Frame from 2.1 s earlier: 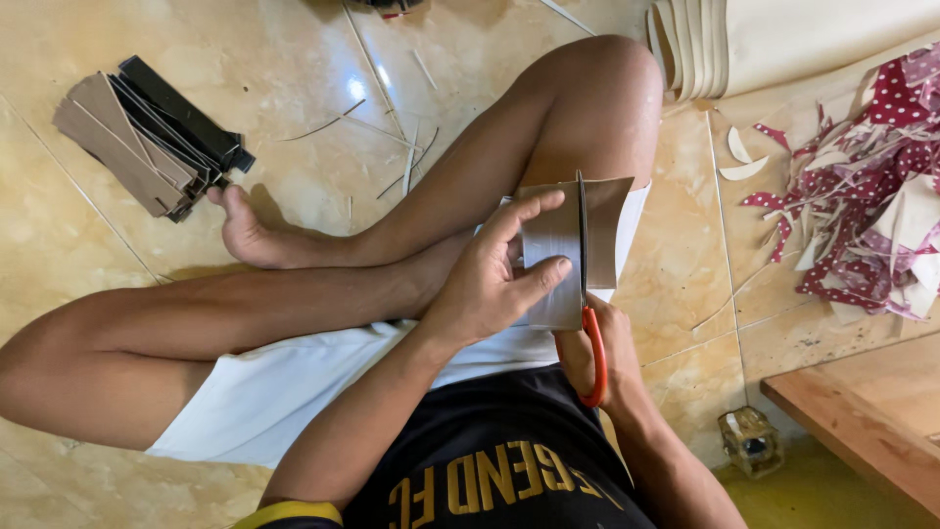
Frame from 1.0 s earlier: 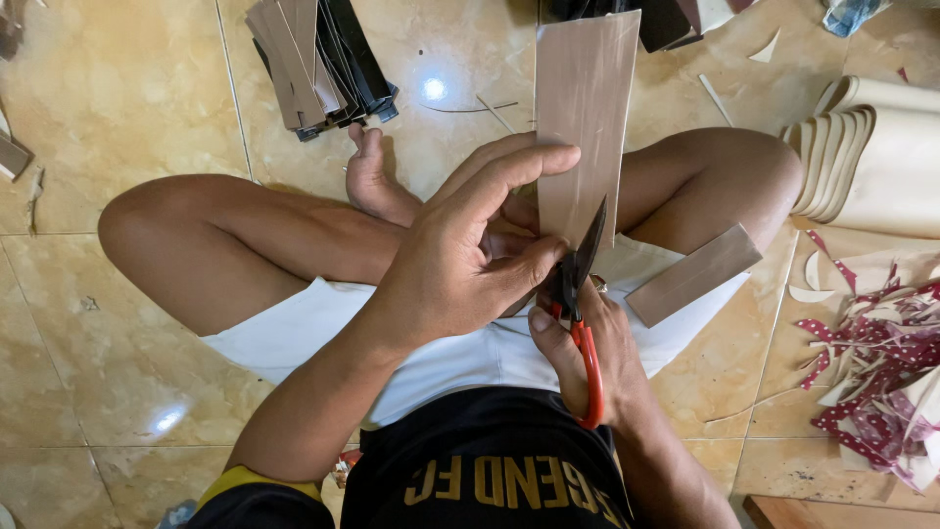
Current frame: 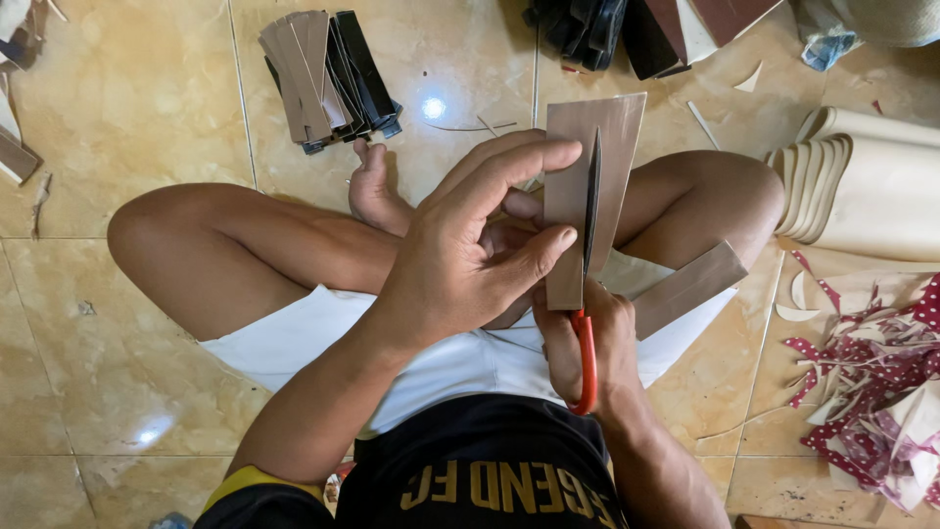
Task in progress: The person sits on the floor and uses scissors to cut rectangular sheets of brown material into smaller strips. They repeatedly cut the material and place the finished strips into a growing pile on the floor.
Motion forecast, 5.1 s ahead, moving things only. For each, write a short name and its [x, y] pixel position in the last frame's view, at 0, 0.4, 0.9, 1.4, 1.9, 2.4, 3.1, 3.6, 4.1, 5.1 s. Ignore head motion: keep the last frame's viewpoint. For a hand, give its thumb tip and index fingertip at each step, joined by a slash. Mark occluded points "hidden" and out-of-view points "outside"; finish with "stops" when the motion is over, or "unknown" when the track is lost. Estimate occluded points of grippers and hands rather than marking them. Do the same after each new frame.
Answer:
red-handled scissors: [585, 287] [580, 285] [550, 313] [595, 330] [752, 326] [716, 260] [547, 292] [551, 294] [556, 299] [549, 280]
narrow brown rectangular piece: [587, 191] [563, 226] [488, 234] [308, 69] hidden hidden hidden hidden hidden hidden
narrow brown rectangular piece: [686, 289] [686, 289] [686, 289] [686, 289] [694, 306] [621, 229] [537, 106] [552, 120] [556, 120] [532, 192]
left hand: [568, 236]/[567, 154] [567, 225]/[563, 156] [498, 220]/[513, 196] [297, 51]/[270, 16] [621, 321]/[640, 282] [573, 284]/[597, 253] [520, 232]/[510, 137] [530, 244]/[524, 141] [534, 254]/[529, 146] [523, 194]/[507, 107]
right hand: [541, 292]/[551, 306] [537, 297]/[543, 302] [519, 330]/[523, 359] [568, 333]/[563, 352] [712, 310]/[737, 325] [664, 269]/[654, 255] [509, 310]/[526, 279] [511, 307]/[529, 278] [525, 308]/[526, 303] [520, 294]/[520, 300]

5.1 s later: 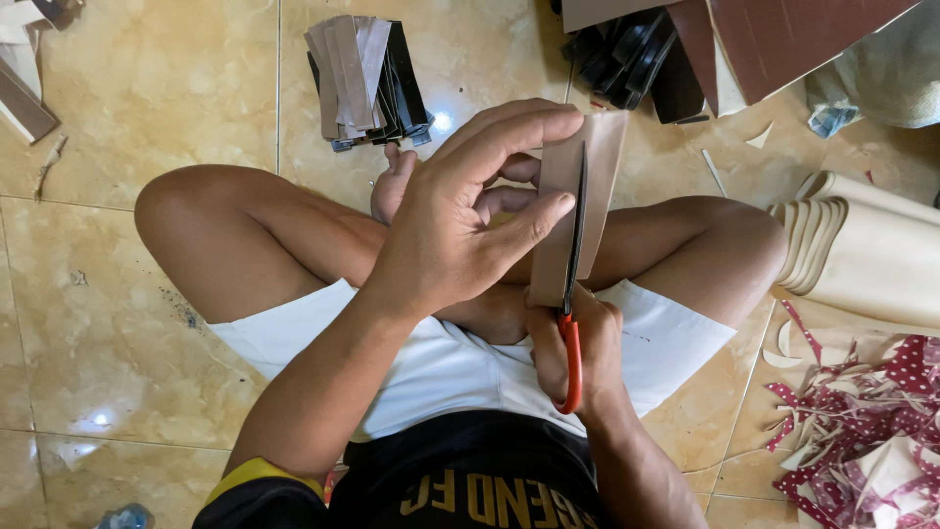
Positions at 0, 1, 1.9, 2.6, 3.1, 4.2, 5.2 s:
red-handled scissors: [568, 294] [548, 311] [622, 356] [641, 447] [644, 424] [635, 410] [641, 373]
narrow brown rectangular piece: [577, 206] [348, 102] hidden hidden hidden hidden hidden
brown sheet with marked lines: [609, 10] [609, 10] outside [731, 315] [726, 318] [719, 327] [713, 318]
left hand: [571, 206]/[572, 125] [359, 100]/[354, 82] outside [646, 355]/[655, 307] [644, 364]/[655, 307] [658, 354]/[665, 298] [659, 351]/[659, 291]
right hand: [540, 304]/[538, 311] [523, 317]/[525, 348] [591, 352]/[601, 360] [621, 460]/[611, 455] [628, 437]/[619, 434] [619, 413]/[609, 416] [625, 399]/[612, 387]

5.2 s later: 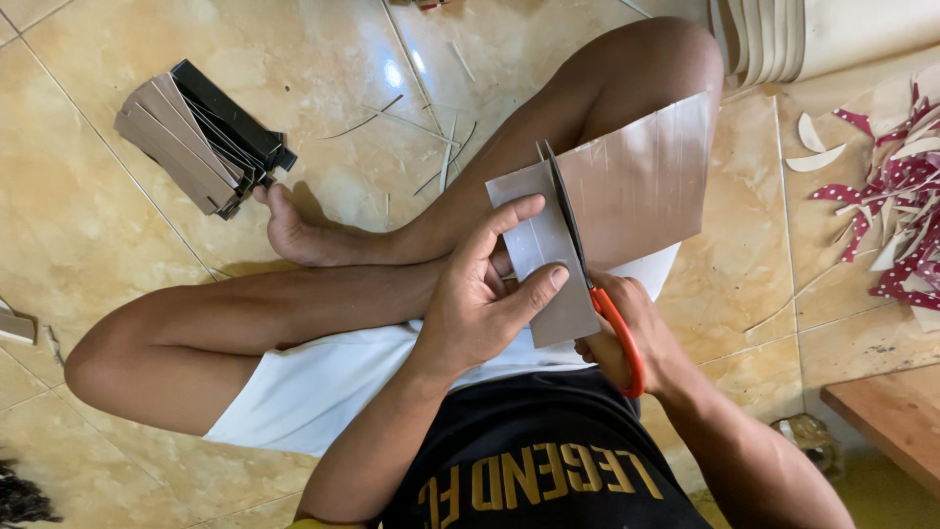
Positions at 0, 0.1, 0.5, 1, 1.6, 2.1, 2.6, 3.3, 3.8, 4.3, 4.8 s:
red-handled scissors: [590, 282] [587, 281] [540, 312] [451, 294] [461, 301] [441, 270] [433, 269] [470, 297] [569, 291] [771, 205] [650, 366]
brown sheet with marked lines: [609, 201] [621, 186] [618, 196] [618, 196] [618, 196] [618, 196] [618, 196] [618, 196] [618, 196] [632, 184] [590, 150]
narrow brown rectangular piece: hidden hidden [368, 171] [247, 160] [234, 197] [284, 219] [294, 254] [179, 194] [193, 143] hidden hidden
left hand: [556, 277]/[537, 202] [552, 287]/[534, 214] [416, 272]/[366, 200] [334, 287]/[233, 197] [294, 257]/[183, 175] [322, 266]/[219, 194] [311, 263]/[229, 185] [174, 175]/[165, 156] [186, 138]/[90, 127] [569, 272]/[575, 233] [564, 233]/[546, 163]
right hand: [578, 322]/[570, 309] [570, 313]/[568, 308] [514, 337]/[522, 342] [414, 333]/[429, 269] [431, 320]/[453, 321] [409, 299]/[422, 291] [400, 303]/[416, 299] [452, 319]/[467, 343] [544, 304]/[549, 320] [726, 207]/[727, 205] [632, 373]/[637, 378]

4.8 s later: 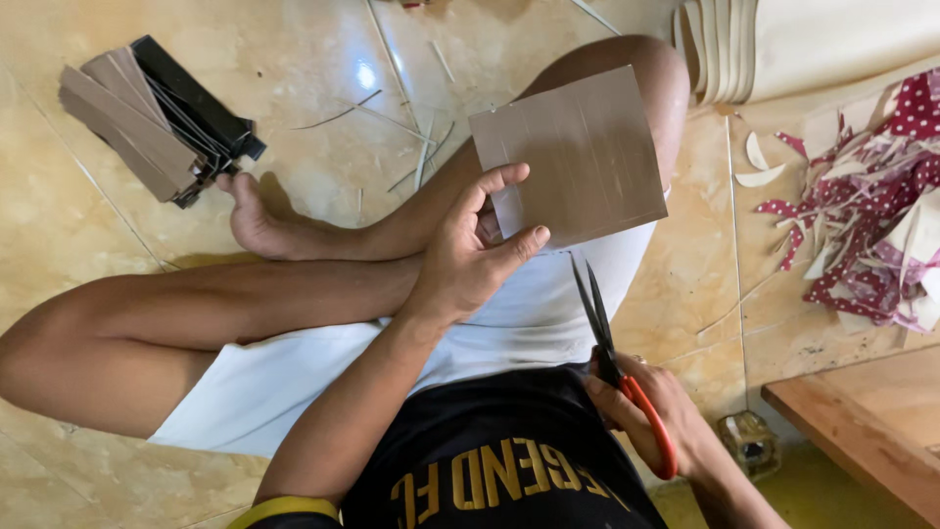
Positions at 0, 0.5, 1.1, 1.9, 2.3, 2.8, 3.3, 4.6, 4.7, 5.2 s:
red-handled scissors: [613, 367] [598, 341] [587, 332] [586, 304] [570, 301] [489, 315] [471, 308] [461, 264] [458, 255] [451, 291]
brown sheet with marked lines: [570, 159] [609, 207] [597, 204] [604, 227] [615, 217] stops
narrow brown rectangular piece: hidden hidden hidden hidden [523, 250] [345, 134] [312, 148] [331, 250] [329, 239] [327, 282]
left hand: [542, 234]/[528, 169] [577, 280]/[569, 217] [570, 238]/[558, 179] [573, 253]/[561, 196] [525, 300]/[520, 249] [397, 257]/[347, 148] [371, 281]/[302, 166] [339, 245]/[261, 140] [351, 251]/[276, 147] [321, 270]/[343, 215]
right hand: [596, 373]/[600, 380] [577, 356]/[583, 362] [568, 343]/[581, 360] [564, 318]/[567, 324] [554, 322]/[559, 347] [455, 340]/[467, 297] [431, 337]/[448, 294] [420, 290]/[446, 303] [415, 284]/[445, 298] [432, 313]/[458, 353]

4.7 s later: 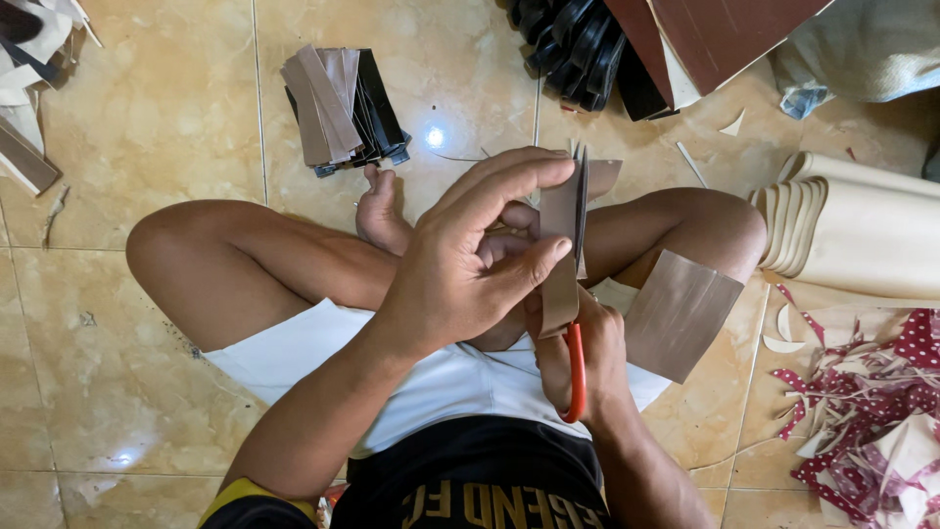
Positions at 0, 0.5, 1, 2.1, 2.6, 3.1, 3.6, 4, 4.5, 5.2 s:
red-handled scissors: [576, 294] [543, 323] [575, 330] [694, 323] [575, 350] [578, 350] [611, 337] [660, 388] [667, 398] [596, 350]
brown sheet with marked lines: [680, 316] [680, 316] [680, 316] [602, 290] [577, 182] [588, 188] [635, 251] [701, 327] [723, 342] [693, 325]
narrow brown rectangular piece: [562, 235] [488, 270] [327, 108] hidden hidden hidden hidden hidden hidden hidden
narrow brown rectangular piece: hidden hidden hidden hidden hidden hidden hidden hidden [653, 352] [608, 184]
left hand: [568, 249]/[570, 164] [503, 258]/[518, 227] [322, 92]/[307, 75] [567, 335]/[579, 293] [565, 268]/[561, 191] [574, 285]/[568, 207] [611, 287]/[603, 209] [682, 334]/[692, 277] [656, 383]/[664, 336] [598, 287]/[600, 211]
right hand: [534, 303]/[546, 325] [519, 335]/[527, 377] [553, 343]/[549, 363] [639, 343]/[641, 319] [539, 365]/[552, 329] [547, 349]/[554, 354] [573, 345]/[581, 341] [628, 395]/[625, 405] [639, 393]/[631, 421] [562, 359]/[572, 326]

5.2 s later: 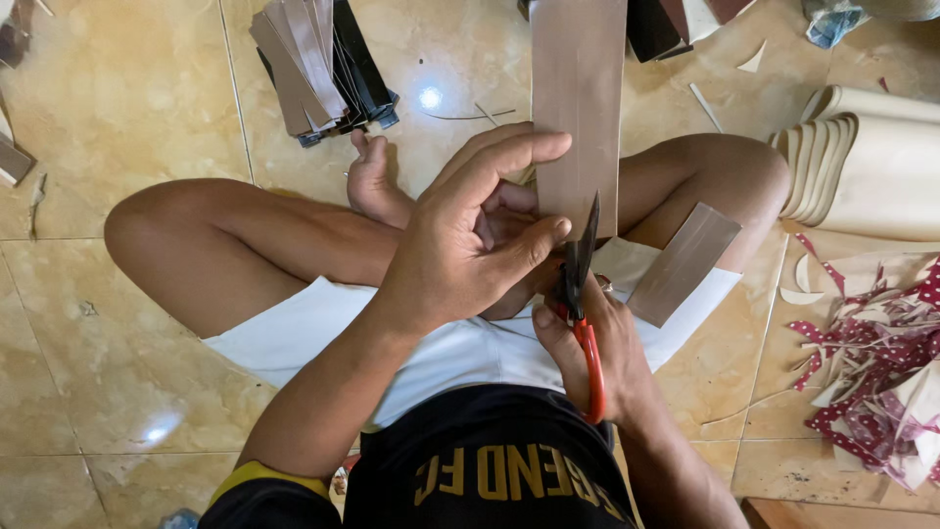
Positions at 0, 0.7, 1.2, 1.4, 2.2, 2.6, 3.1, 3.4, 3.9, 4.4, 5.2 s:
red-handled scissors: [574, 298] [564, 308] [573, 269] [572, 275] [547, 290] [584, 311] [757, 328] [720, 303] [606, 307] [579, 284] [583, 294]
brown sheet with marked lines: [683, 264] [683, 264] [683, 264] [683, 264] [683, 264] [683, 264] [683, 264] [669, 272] [548, 106] stops
narrow brown rectangular piece: [577, 115] [562, 130] [573, 165] [568, 176] [508, 235] [296, 76] [343, 74] hidden hidden hidden hidden
left hand: [566, 229]/[562, 141] [547, 222]/[536, 129] [562, 215]/[544, 125] [560, 207]/[543, 113] [518, 227]/[531, 199] [299, 63]/[280, 34] [318, 54]/[262, 8] [563, 271]/[569, 241] [538, 214]/[536, 140] [551, 228]/[529, 139] [558, 234]/[529, 132]
right hand: [538, 310]/[550, 276] [532, 308]/[537, 317] [532, 285]/[539, 274] [535, 289]/[537, 287] [520, 302]/[525, 337] [557, 316]/[556, 340] [705, 313]/[732, 328] [670, 298]/[686, 295] [570, 316]/[562, 322] [534, 297]/[552, 265] [551, 291]/[548, 302]

